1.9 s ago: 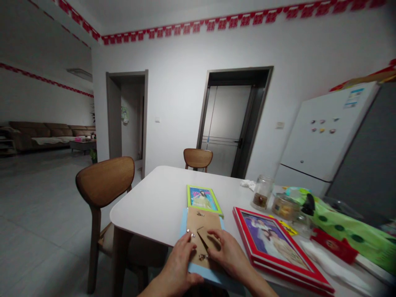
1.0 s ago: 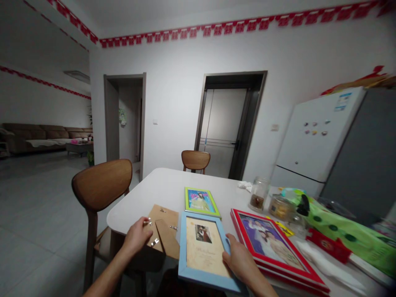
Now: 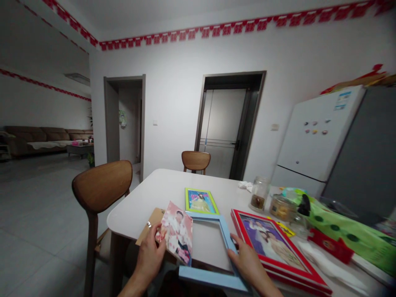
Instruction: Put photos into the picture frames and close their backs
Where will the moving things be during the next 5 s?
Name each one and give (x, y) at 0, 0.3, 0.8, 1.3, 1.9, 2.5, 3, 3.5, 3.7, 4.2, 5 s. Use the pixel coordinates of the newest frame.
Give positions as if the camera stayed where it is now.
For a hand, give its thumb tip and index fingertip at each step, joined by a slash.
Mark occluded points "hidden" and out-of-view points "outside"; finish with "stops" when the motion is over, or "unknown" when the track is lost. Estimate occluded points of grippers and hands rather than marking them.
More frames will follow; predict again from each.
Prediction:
brown backing board with stand: (153, 229) (153, 229) (153, 229) (153, 229) (153, 229) (153, 229) (153, 229) (153, 229) (153, 229) (153, 232) (186, 243)
pink photo with cream insert sheet: (177, 232) (176, 238) (175, 237) (178, 212) (213, 241) (208, 244) (204, 246) (204, 245) (205, 246) (204, 245) hidden
left hand: (163, 235)/(164, 225) (159, 249)/(158, 237) (174, 268)/(184, 247) (172, 219)/(176, 212) (191, 249)/(186, 231) (203, 289)/(199, 257) outside/(201, 271) outside/(197, 276) (198, 295)/(199, 272) (163, 269)/(171, 242) (188, 262)/(190, 260)
right hand: (232, 247)/(230, 233) (230, 254)/(227, 244) (230, 255)/(226, 247) (216, 249)/(213, 239) (226, 236)/(217, 227) unknown

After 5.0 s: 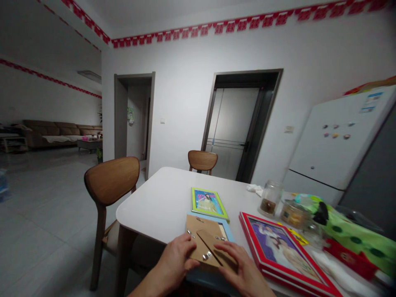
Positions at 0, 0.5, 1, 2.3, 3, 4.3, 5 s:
light blue picture frame: (212, 252) (208, 244) (208, 245) (210, 245) (208, 244) (210, 238) (274, 220)
brown backing board with stand: (207, 241) (213, 242) (212, 243) (215, 245) (209, 241) (222, 240) hidden
left hand: (196, 260)/(198, 258) (206, 289)/(205, 264) (200, 286)/(201, 254) (199, 281)/(199, 265) (197, 282)/(197, 265) (209, 271)/(216, 253) (278, 237)/(263, 222)
right hand: (223, 267)/(213, 247) (224, 268)/(216, 256) (225, 253)/(220, 244) (208, 260)/(200, 252) (196, 243)/(190, 248) (241, 228)/(236, 225) (307, 241)/(305, 232)

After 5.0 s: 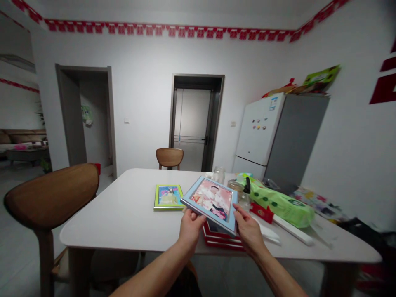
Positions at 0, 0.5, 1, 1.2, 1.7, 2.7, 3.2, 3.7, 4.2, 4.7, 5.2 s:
light blue picture frame: (212, 200) (224, 214) (218, 212) (220, 210) (226, 214) (228, 217) (232, 211) (231, 225) (224, 218) (220, 216) (221, 218)
pink photo with cream insert sheet: (212, 200) (224, 213) (217, 211) (220, 208) (226, 213) (228, 216) (232, 210) (231, 224) (224, 218) (220, 215) (221, 217)
lime green picture frame: (169, 196) (169, 196) (169, 196) (169, 196) (173, 194) (167, 209) (167, 209) (167, 209) (167, 209) (166, 221) (164, 202)
blue photo with cream insert sheet: (169, 196) (169, 196) (169, 196) (169, 196) (172, 193) (167, 208) (167, 208) (167, 208) (167, 208) (166, 220) hidden
left hand: (208, 214)/(201, 205) (207, 228)/(206, 219) unknown
right hand: (231, 210)/(233, 203) (244, 216)/(240, 211) (226, 211)/(223, 205) (197, 214)/(198, 204) (208, 230)/(207, 219) (246, 222)/(248, 217) (252, 220)/(253, 215) (252, 238)/(252, 230) (247, 227)/(245, 222) (205, 231)/(202, 221) (172, 226)/(173, 214)

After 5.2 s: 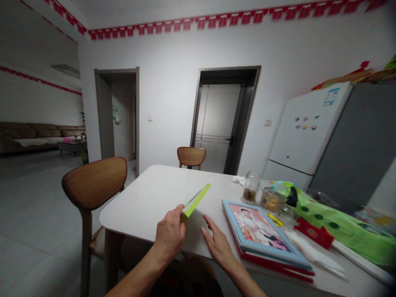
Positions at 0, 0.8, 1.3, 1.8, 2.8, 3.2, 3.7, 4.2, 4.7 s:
lime green picture frame: (196, 201) (186, 231) (188, 233) (186, 232) (187, 231) (188, 230) (186, 231) (186, 228) (191, 238)
brown backing board with stand: hidden (184, 229) (186, 230) (185, 228) (186, 228) (187, 228) (184, 230) (184, 225) (182, 219)
left hand: (182, 220)/(184, 206) (171, 258)/(162, 235) (177, 264)/(179, 246) (177, 263)/(178, 245) (177, 263)/(176, 248) (177, 263)/(176, 250) (177, 262)/(176, 246) (178, 261)/(177, 245) (173, 232)/(172, 220)
right hand: (203, 228)/(203, 216) (194, 246)/(190, 236) (190, 250)/(184, 247) (184, 247)/(182, 247) (177, 226)/(176, 227) (176, 223)/(175, 226) (187, 212)/(185, 211) (187, 231)/(187, 223) (187, 221)/(185, 218)

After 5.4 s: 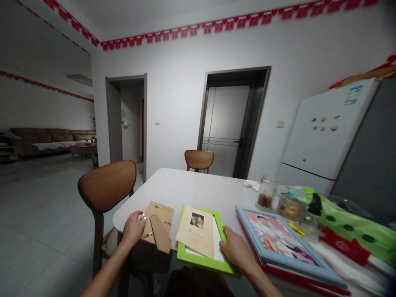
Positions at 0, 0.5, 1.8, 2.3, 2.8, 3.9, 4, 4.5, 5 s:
lime green picture frame: (207, 239) hidden (211, 237) (212, 239) (212, 239) (212, 239) (212, 239) (212, 241) (214, 244)
blue photo with cream insert sheet: (199, 233) (197, 225) (183, 236) (187, 230) (218, 229) (205, 250) (206, 250) (214, 242) (212, 238)
left hand: (145, 221)/(145, 214) (215, 253)/(207, 227) (166, 240)/(162, 228) (181, 232)/(182, 225) (223, 256)/(234, 251) (196, 227)/(196, 225) (199, 232)/(199, 227) (191, 239)/(190, 223) (193, 251)/(195, 240)

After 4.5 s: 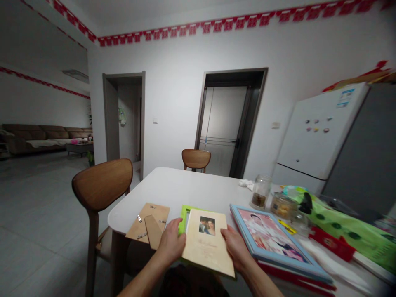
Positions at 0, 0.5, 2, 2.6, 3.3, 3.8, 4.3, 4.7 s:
lime green picture frame: (204, 239) (206, 242) (200, 235) (203, 238) (203, 238) (199, 234) (195, 231) (196, 232)
brown backing board with stand: (149, 224) (149, 224) (149, 224) (152, 224) (180, 223) (199, 233) (195, 230) (196, 230)
blue photo with cream insert sheet: (207, 240) (206, 237) (200, 234) (202, 232) (202, 232) hidden hidden hidden
left hand: (185, 237)/(185, 222) (186, 250)/(189, 238) (197, 259)/(197, 257) (135, 248)/(144, 226) (171, 240)/(174, 229) (197, 262)/(195, 255) (190, 260)/(190, 250) (187, 261)/(188, 250)
right hand: (219, 231)/(211, 221) (214, 228)/(208, 218) (207, 226)/(212, 225) (170, 239)/(170, 232) (195, 243)/(191, 233) (219, 258)/(211, 246) (205, 257)/(197, 246) (197, 264)/(190, 252)

